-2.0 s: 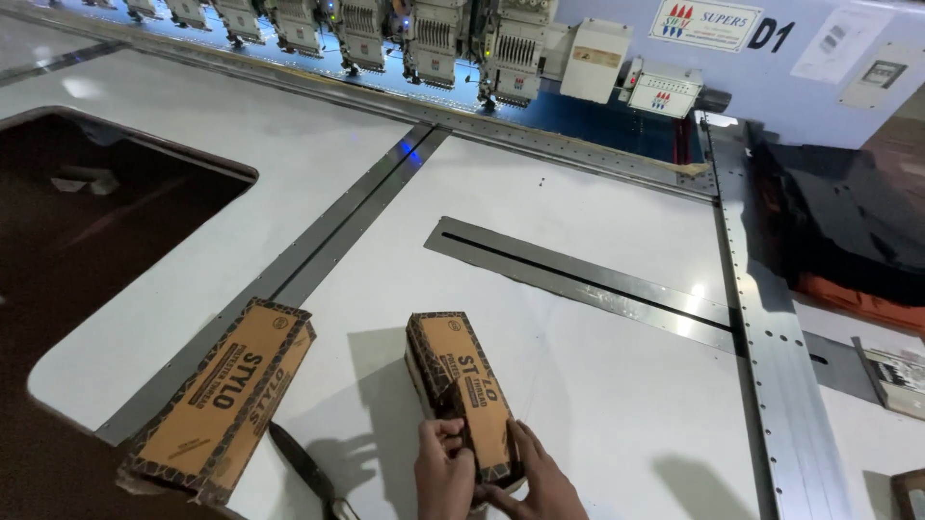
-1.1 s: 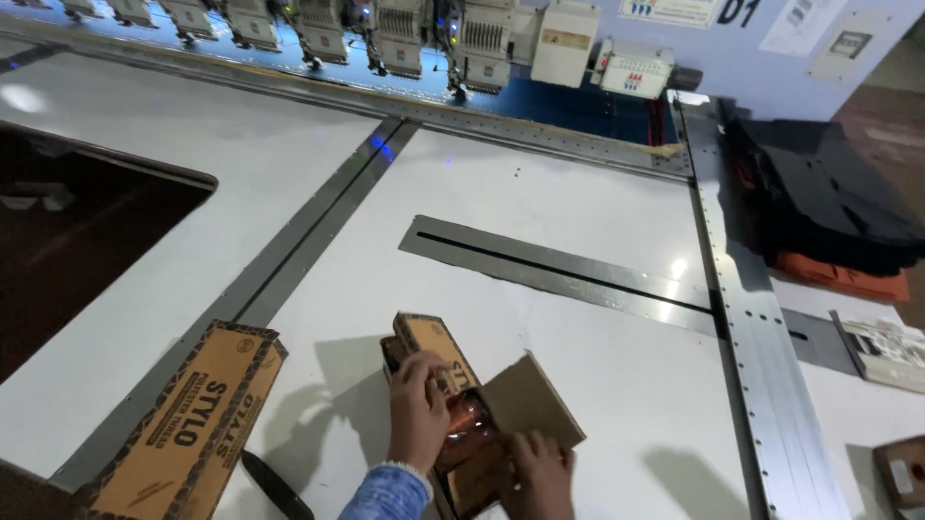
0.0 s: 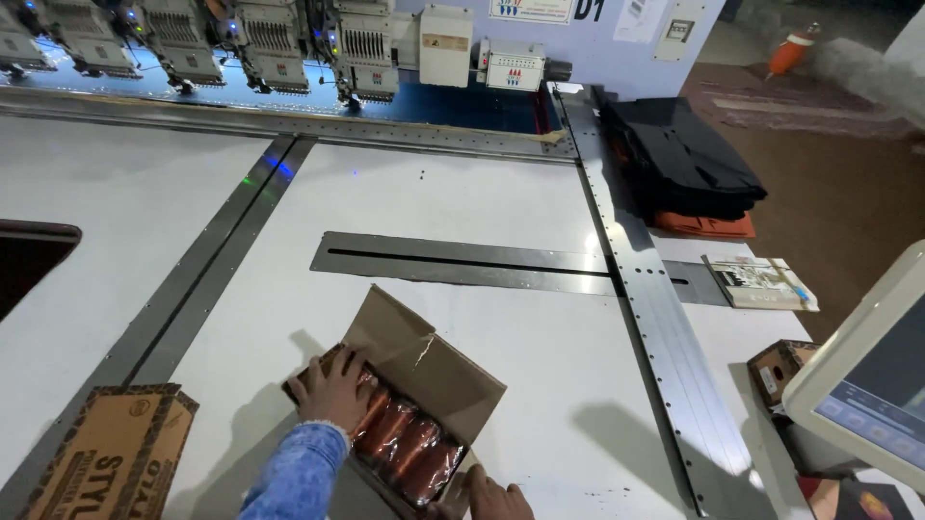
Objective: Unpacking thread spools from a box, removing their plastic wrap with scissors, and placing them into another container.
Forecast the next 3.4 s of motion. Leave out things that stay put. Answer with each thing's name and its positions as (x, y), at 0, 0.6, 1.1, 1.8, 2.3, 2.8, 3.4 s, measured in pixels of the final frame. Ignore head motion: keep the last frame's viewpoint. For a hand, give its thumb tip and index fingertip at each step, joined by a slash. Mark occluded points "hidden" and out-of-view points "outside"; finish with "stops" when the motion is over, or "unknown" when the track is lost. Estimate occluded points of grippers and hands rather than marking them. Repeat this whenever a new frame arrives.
cardboard box of thread spools: (397, 419) (399, 421) (443, 389) (449, 387) stops
orange thread spool: (431, 474) (431, 474) (431, 474) (431, 474) (491, 427) outside outside
left hand: (372, 378)/(363, 350) (337, 408)/(328, 390) (325, 386)/(338, 381) (350, 460)/(346, 444) (375, 487)/(388, 478) outside/(355, 501) outside
right hand: (425, 503)/(470, 487) (478, 435)/(481, 425) (529, 383)/(530, 374) (537, 388)/(531, 380) (551, 367)/(548, 368) (385, 518)/(380, 508) outside

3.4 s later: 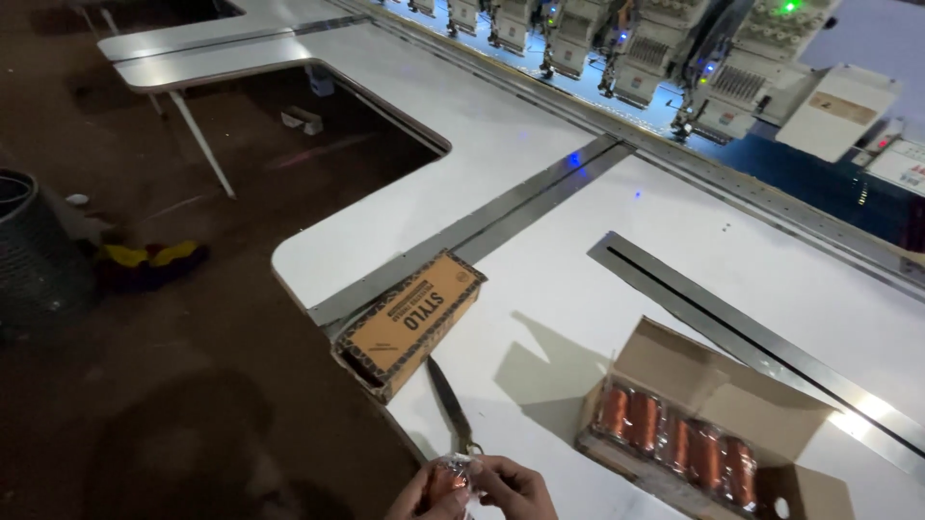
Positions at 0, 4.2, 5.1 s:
scissors with brass handles: (455, 419) (543, 464) (544, 472)
orange thread spool: (449, 487) (453, 433) (431, 423)
left hand: (461, 486)/(465, 461) (452, 442)/(442, 428) (423, 433)/(456, 408)
right hand: (473, 460)/(464, 469) (580, 486)/(580, 482) (481, 423)/(482, 419)

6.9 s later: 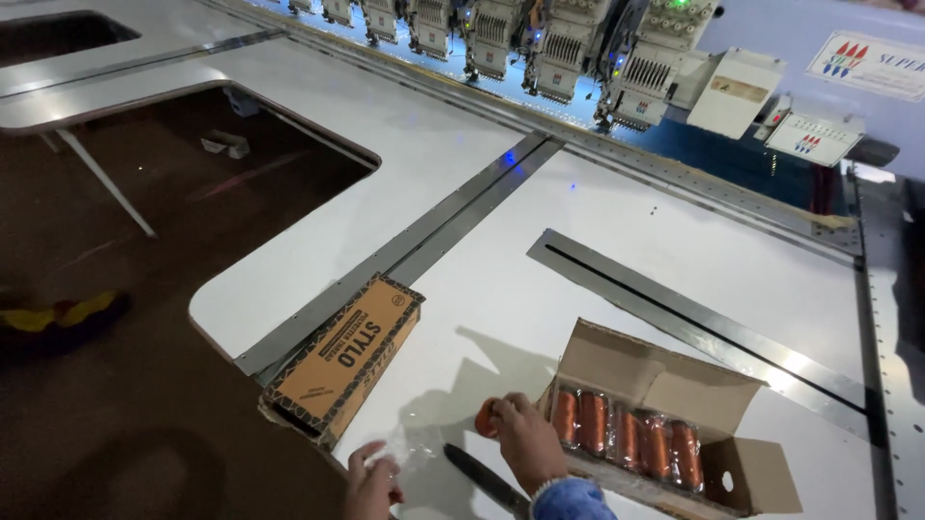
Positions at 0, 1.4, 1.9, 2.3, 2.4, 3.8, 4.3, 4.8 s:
scissors with brass handles: (494, 487) (494, 487) (494, 487) (494, 487) (516, 501) hidden hidden hidden
orange thread spool: (687, 456) (690, 454) (621, 509) (527, 509) (468, 499) (415, 488) (414, 486) (403, 481)
crumpled clear plastic wrap: (405, 455) outside outside outside outside outside outside outside
left hand: (387, 458)/(388, 448) outside/(543, 506) (540, 477)/(541, 468) (502, 483)/(520, 490) (435, 484)/(444, 495) (395, 500)/(389, 481) (393, 496)/(390, 474) (376, 485)/(383, 469)
right hand: (497, 417)/(497, 404) (707, 479)/(694, 475) (658, 505)/(645, 500) (573, 483)/(560, 474) (554, 519)/(546, 498) unknown

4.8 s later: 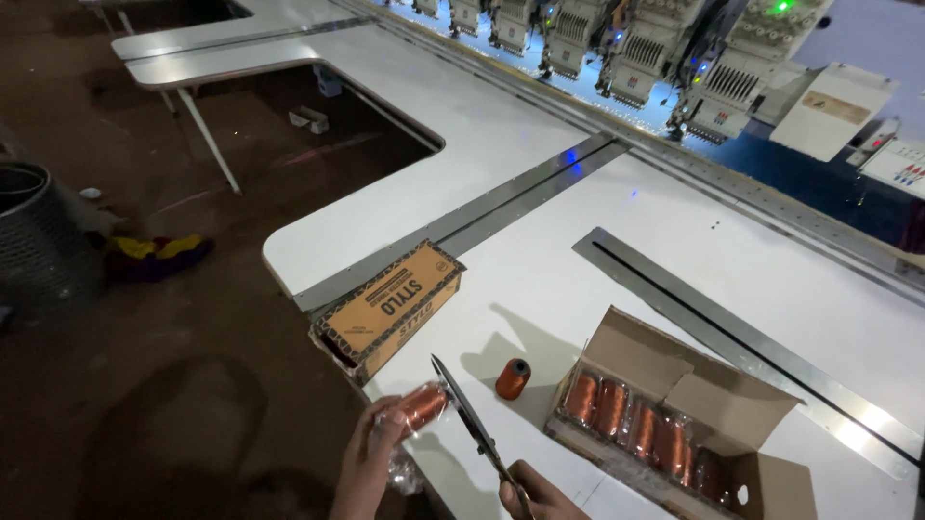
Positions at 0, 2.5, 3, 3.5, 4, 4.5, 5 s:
scissors with brass handles: hidden hidden (538, 494) (522, 474) stops
orange thread spool: (418, 409) (464, 448) (442, 447) (478, 474) (477, 477) (499, 408) (499, 375)
crumpled clear plastic wrap: (403, 471) (439, 504) (420, 502) (440, 517) (440, 513) (397, 462) (376, 453)
left hand: (394, 411)/(402, 405) (451, 432)/(456, 443) (416, 437)/(436, 452) (449, 447)/(478, 477) (448, 443)/(477, 464) (385, 435)/(396, 454) (388, 432)/(370, 441)

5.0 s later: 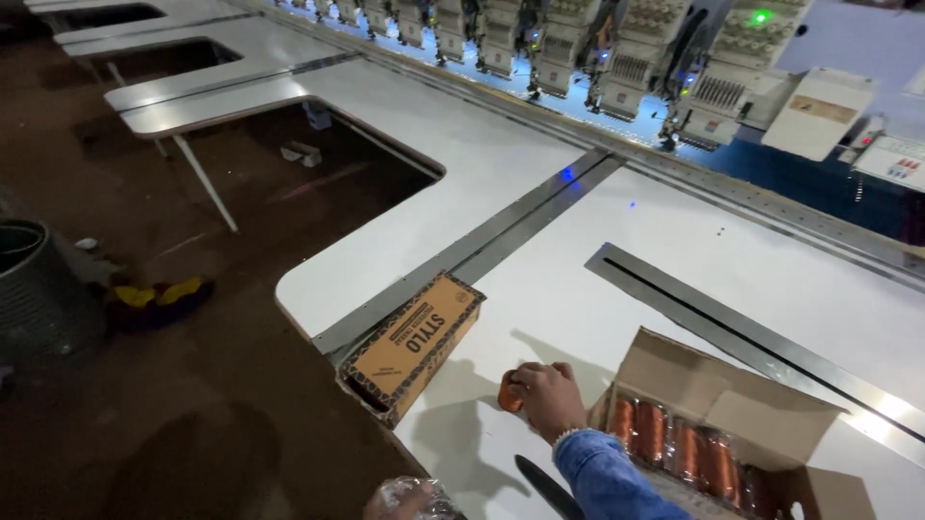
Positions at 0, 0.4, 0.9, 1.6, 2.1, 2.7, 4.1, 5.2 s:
orange thread spool: (720, 465) (720, 465) (720, 465) (720, 465) (720, 465) (720, 465) (682, 473) (515, 519)
crumpled clear plastic wrap: (416, 500) (434, 500) (475, 513) outside outside outside (582, 499) outside
left hand: (428, 477)/(407, 487) (430, 479)/(442, 480) (462, 492)/(473, 497) outside outside (583, 502)/(559, 513) (594, 480)/(595, 465) outside/(490, 501)
right hand: (524, 398)/(510, 394) (527, 390)/(523, 384) (608, 511)/(588, 475) (610, 500)/(604, 505) (601, 500)/(591, 471) outside (722, 498)/(706, 466) (548, 491)/(541, 492)

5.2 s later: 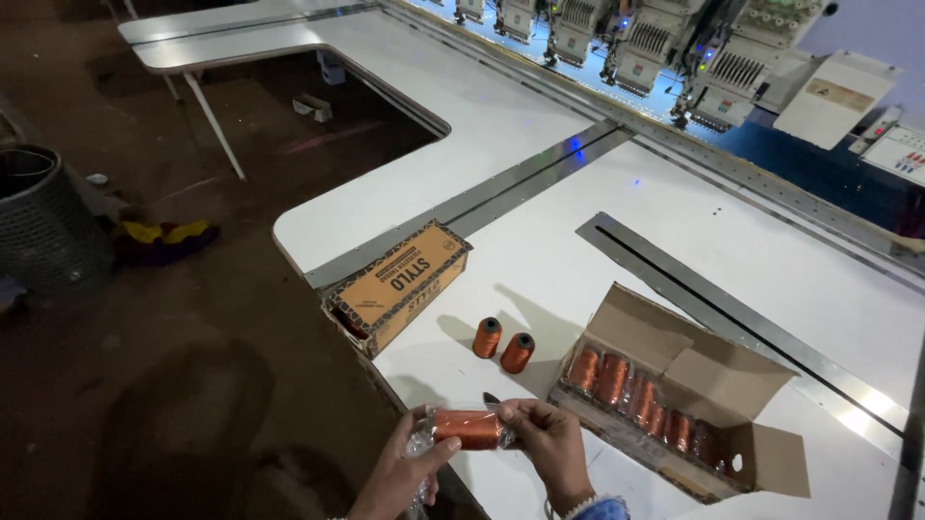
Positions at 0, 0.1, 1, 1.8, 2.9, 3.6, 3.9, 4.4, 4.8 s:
scissors with brass handles: (494, 403) (494, 403) (531, 446) (514, 450) (484, 423) (520, 452) (539, 449) (535, 431) (535, 431)
orange thread spool: (467, 429) (465, 430) (441, 411) (425, 403) (421, 392) (457, 423) (443, 414) (477, 431) (483, 430)
crumpled clear plastic wrap: (419, 459) (416, 462) (405, 464) (392, 464) (393, 464) (432, 469) (421, 468) (444, 481) (452, 481)
left hand: (453, 436)/(446, 412) (451, 428)/(444, 427) (425, 415)/(415, 410) (410, 418)/(399, 394) (410, 408)/(398, 387) (448, 420)/(436, 418) (416, 407)/(426, 418) (446, 411)/(467, 424) (451, 409)/(473, 428)
right hand: (501, 409)/(496, 411) (504, 405)/(495, 412) (543, 453)/(544, 460) (523, 471)/(533, 504) (490, 459)/(509, 482) (514, 485)/(546, 511) (536, 489)/(573, 483) (544, 460)/(540, 447) (523, 446)/(521, 441)

